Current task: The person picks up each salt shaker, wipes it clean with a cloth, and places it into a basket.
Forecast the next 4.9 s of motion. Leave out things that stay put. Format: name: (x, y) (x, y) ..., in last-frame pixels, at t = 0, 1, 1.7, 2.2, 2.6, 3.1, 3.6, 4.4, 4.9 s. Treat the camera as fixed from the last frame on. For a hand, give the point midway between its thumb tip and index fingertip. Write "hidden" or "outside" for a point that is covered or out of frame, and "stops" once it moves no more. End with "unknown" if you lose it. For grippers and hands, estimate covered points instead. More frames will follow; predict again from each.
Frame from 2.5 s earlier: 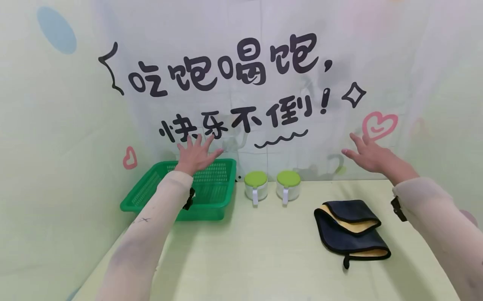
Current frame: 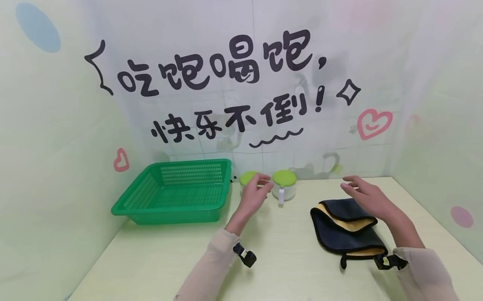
navy and yellow cloth: (347, 228) (347, 228) (346, 229) (346, 228) (346, 228) (346, 227) (346, 226) (346, 220) (345, 215)
left hand: (265, 180) (272, 188) (275, 193) (275, 192) (275, 192) (274, 192) (277, 196) (275, 196) (273, 192)
right hand: (335, 183) (351, 196) (355, 209) unknown

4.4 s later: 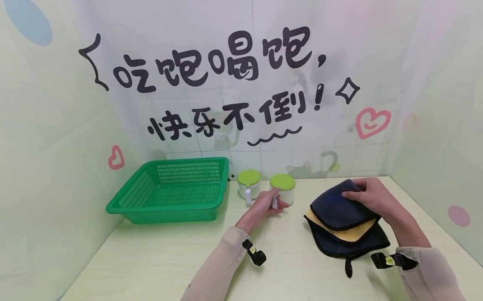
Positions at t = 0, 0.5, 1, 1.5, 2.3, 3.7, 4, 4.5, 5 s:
clear salt shaker with green lid: (282, 189) (284, 186) (283, 183) (283, 182) (280, 180) stops
navy and yellow cloth: (346, 219) (344, 213) (339, 209) (337, 209) (316, 220) (307, 230) stops
left hand: (273, 195) (271, 191) (271, 186) (266, 186) (263, 186) stops
right hand: (337, 194) (335, 187) (336, 179) (328, 179) (288, 187) (274, 198) stops

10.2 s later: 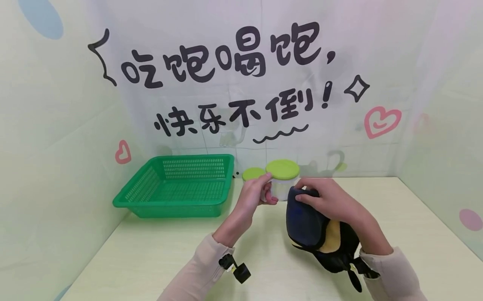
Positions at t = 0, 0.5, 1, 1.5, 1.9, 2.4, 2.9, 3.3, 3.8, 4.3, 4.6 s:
navy and yellow cloth: (320, 228) (321, 226) (324, 231) (324, 227) (325, 225) (321, 226) (321, 225) (323, 223) (325, 226) (325, 223) (324, 217)
right hand: (288, 196) (289, 194) (289, 199) (290, 195) (291, 194) (289, 198) (291, 191) (293, 189) (294, 190) (296, 187) (297, 183)

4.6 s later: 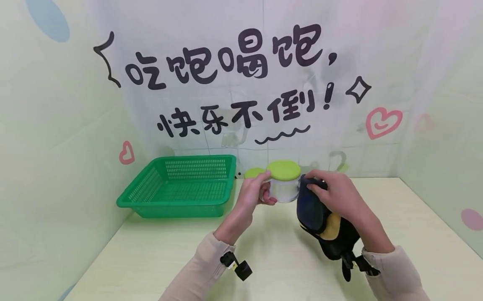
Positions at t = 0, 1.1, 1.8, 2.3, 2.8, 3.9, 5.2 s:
clear salt shaker with green lid: (284, 181) (283, 181) (285, 182) (286, 183) (287, 186) (288, 189) (290, 193)
navy and yellow cloth: (326, 217) (329, 225) (332, 227) (330, 220) (331, 219) (328, 222) (327, 220)

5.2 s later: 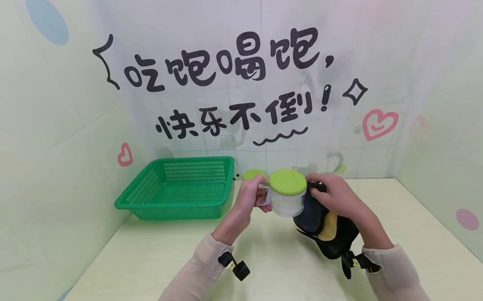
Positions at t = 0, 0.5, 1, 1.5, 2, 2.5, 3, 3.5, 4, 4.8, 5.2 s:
clear salt shaker with green lid: (288, 193) (288, 196) (290, 200) (290, 203) (291, 207) (292, 210) (292, 213) (291, 213) (294, 211) (289, 206) (289, 204)
navy and yellow cloth: (325, 220) (324, 222) (325, 226) (322, 224) (319, 226) (315, 235) (312, 239) (312, 233) (316, 233) (330, 224) (331, 224)
right hand: (300, 186) (297, 189) (298, 192) (294, 189) (292, 192) (287, 196) (281, 201) (284, 195) (285, 195) (300, 193) (301, 192)

